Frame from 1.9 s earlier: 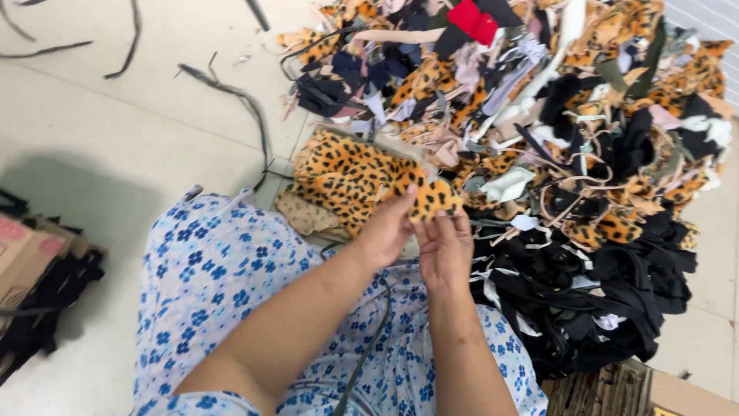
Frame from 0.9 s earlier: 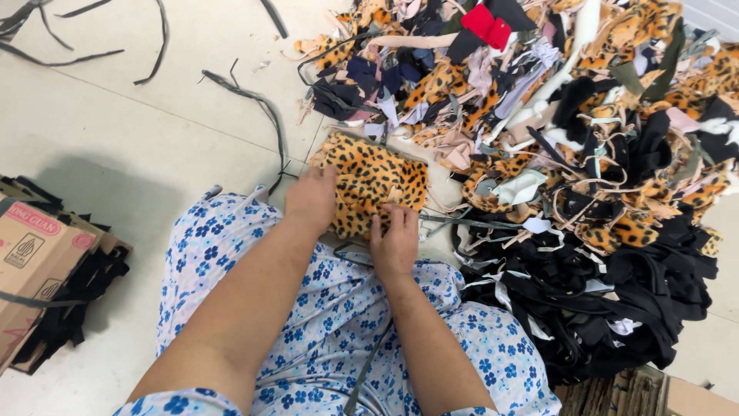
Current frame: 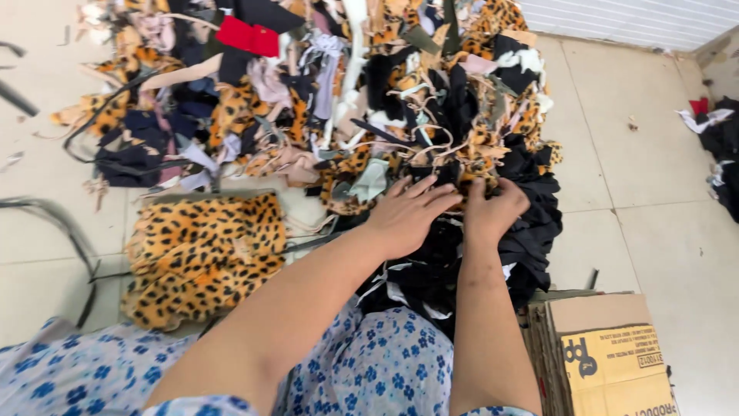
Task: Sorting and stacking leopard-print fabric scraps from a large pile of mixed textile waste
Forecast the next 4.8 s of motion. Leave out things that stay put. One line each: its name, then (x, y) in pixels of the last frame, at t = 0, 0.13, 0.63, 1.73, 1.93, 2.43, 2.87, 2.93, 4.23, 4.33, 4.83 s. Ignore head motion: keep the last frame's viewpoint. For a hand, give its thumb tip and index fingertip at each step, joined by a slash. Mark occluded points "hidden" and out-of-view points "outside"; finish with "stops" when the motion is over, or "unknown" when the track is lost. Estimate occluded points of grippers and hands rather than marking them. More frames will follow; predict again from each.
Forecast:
long leopard-print fabric scrap: (482, 186) (476, 184) (513, 157) (544, 145) (526, 155) (340, 241) (247, 209) (237, 204) (198, 221) (180, 220) (136, 249)
leopard-print fabric scrap: hidden hidden (435, 185) (402, 204) (412, 223) (292, 207) (151, 201) (154, 200) hidden hidden hidden
left hand: (425, 215)/(453, 198) (447, 200)/(472, 175) (407, 165)/(408, 162) (389, 195)/(401, 188) (402, 216)/(420, 208) (282, 214)/(307, 212) (141, 211)/(139, 205) (142, 213)/(140, 206) (131, 209)/(123, 215) (104, 202)/(99, 210) (91, 213)/(101, 203)
right hand: (474, 187)/(482, 185) (465, 187)/(467, 186) (536, 154)/(542, 160) (573, 160)/(568, 163) (553, 168)/(555, 165) (375, 252)/(367, 236) (262, 224)/(263, 208) (257, 217)/(262, 204) (255, 217)/(261, 200) (247, 224)/(249, 212) (172, 290)/(181, 278)

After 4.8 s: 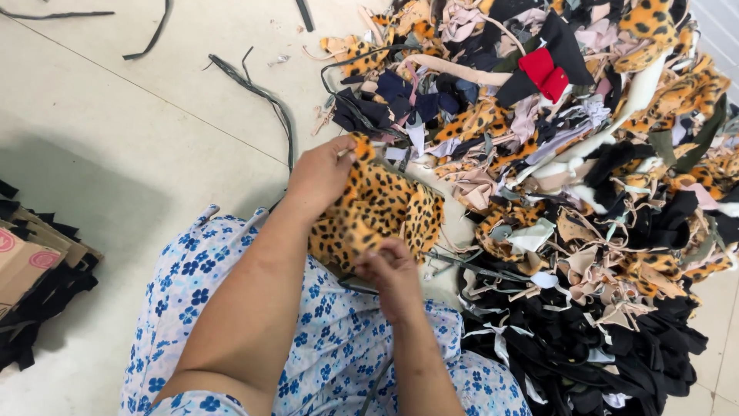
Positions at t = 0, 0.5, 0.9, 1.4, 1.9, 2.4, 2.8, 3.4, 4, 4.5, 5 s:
wide leopard-print fabric scrap: hidden hidden hidden hidden (509, 220) (509, 220) (524, 219) (599, 296) (561, 340) (372, 258) (380, 261)
left hand: (354, 159)/(359, 151) (352, 175)/(366, 157) (335, 189)/(331, 178) (340, 185)/(339, 174) (374, 217)/(380, 182) (412, 224)/(430, 186) (492, 244)/(497, 233) (611, 312)/(587, 294) (594, 342)/(576, 317) (354, 229)/(333, 200) (332, 225)/(327, 220)
right hand: (367, 251)/(375, 244) (356, 255)/(363, 245) (380, 182)/(373, 166) (395, 169)/(403, 168) (391, 197)/(393, 173) (460, 221)/(478, 220) (525, 224)/(523, 230) (620, 328)/(608, 322) (623, 341)/(564, 286) (405, 251)/(413, 244) (416, 274)/(423, 260)

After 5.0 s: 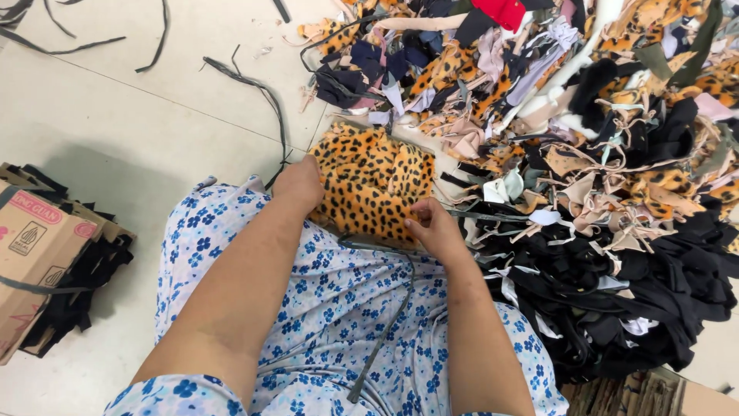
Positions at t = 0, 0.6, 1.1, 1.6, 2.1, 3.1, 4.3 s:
small leopard-print fabric scrap: hidden (514, 151) (547, 146) (540, 178) (575, 190) (373, 167) hidden
left hand: (319, 186)/(314, 182) (445, 192)/(460, 184) (505, 163)/(524, 132) (531, 170)/(534, 166) (516, 224)/(532, 205) (367, 146)/(369, 148) (431, 147)/(445, 130)
right hand: (406, 223)/(413, 211) (487, 179)/(495, 162) (597, 172)/(577, 162) (580, 173)/(566, 175) (584, 193)/(594, 195) (386, 167)/(382, 161) (453, 144)/(458, 132)

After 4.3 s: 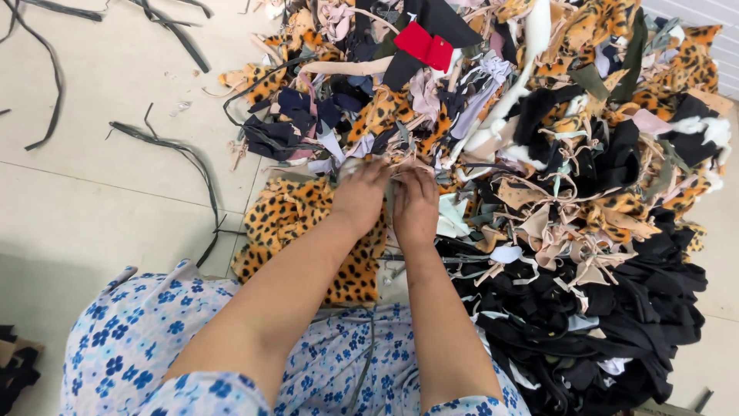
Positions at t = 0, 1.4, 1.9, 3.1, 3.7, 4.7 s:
leopard-print fabric scrap: hidden (532, 229) (555, 228) (276, 210) hidden hidden
leopard-print fabric scrap: hidden (441, 193) (485, 192) (220, 162) (303, 225) (313, 213)
left hand: (378, 193)/(391, 172) (445, 206)/(436, 202) (490, 186)/(480, 174) (202, 165)/(213, 147) (290, 236)/(289, 193) (284, 218)/(291, 194)
right hand: (401, 187)/(404, 174) (545, 230)/(545, 226) (574, 234)/(572, 225) (275, 215)/(295, 209) (313, 211)/(316, 203) (337, 195)/(329, 179)

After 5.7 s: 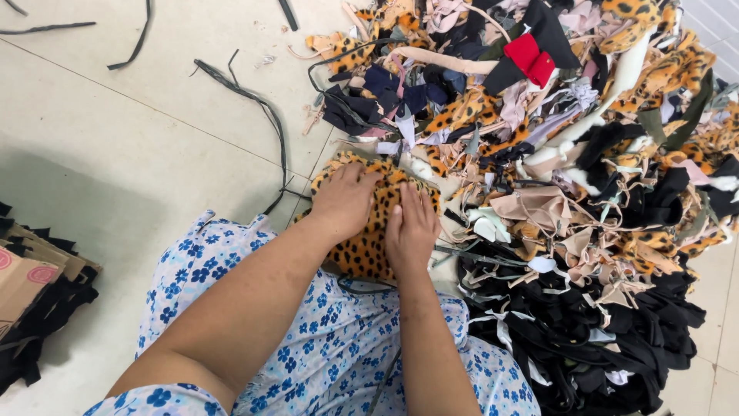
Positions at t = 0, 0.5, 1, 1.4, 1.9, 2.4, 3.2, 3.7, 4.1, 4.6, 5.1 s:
leopard-print fabric scrap: hidden hidden hidden hidden hidden (664, 264) (674, 247) outside (688, 282) (647, 299) (534, 263)
left hand: (372, 192)/(377, 178) (357, 231)/(373, 186) (340, 265)/(346, 184) (333, 250)/(350, 189) (352, 258)/(352, 199) (362, 238)/(369, 207) (617, 271)/(665, 262) (612, 256)/(627, 248) (706, 293)/(683, 280) (582, 284)/(585, 245) (497, 253)/(490, 240)
right hand: (399, 207)/(402, 184) (379, 205)/(388, 179) (412, 233)/(417, 208) (381, 273)/(396, 236) (379, 270)/(400, 234) (367, 250)/(380, 222) (655, 263)/(693, 252) outside (687, 297)/(682, 289) (644, 304)/(644, 301) (553, 266)/(544, 258)

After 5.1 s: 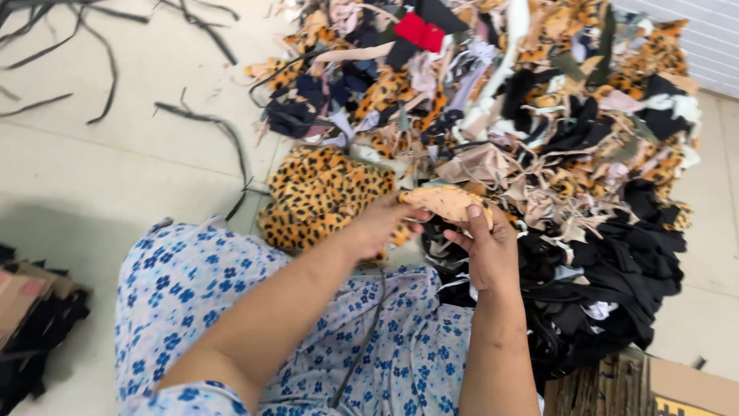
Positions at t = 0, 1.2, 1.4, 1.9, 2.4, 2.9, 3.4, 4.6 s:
leopard-print fabric scrap: (446, 203) (329, 196) (341, 192) (336, 192) hidden hidden hidden hidden
leopard-print fabric scrap: (494, 226) (494, 226) (494, 226) (481, 215) (450, 190) (368, 231) (345, 180) (346, 176)
left hand: (421, 206)/(420, 199) (303, 197)/(287, 172) (306, 195)/(300, 185) (472, 238)/(480, 241) (449, 194)/(457, 194) (370, 210)/(367, 220) (314, 165)/(311, 164) (335, 185)/(341, 159)
right hand: (474, 206)/(468, 203) (372, 211)/(368, 206) (378, 213)/(369, 210) (500, 216)/(504, 212) (445, 214)/(445, 208) (375, 207)/(368, 209) (353, 180)/(363, 182) (341, 208)/(350, 182)

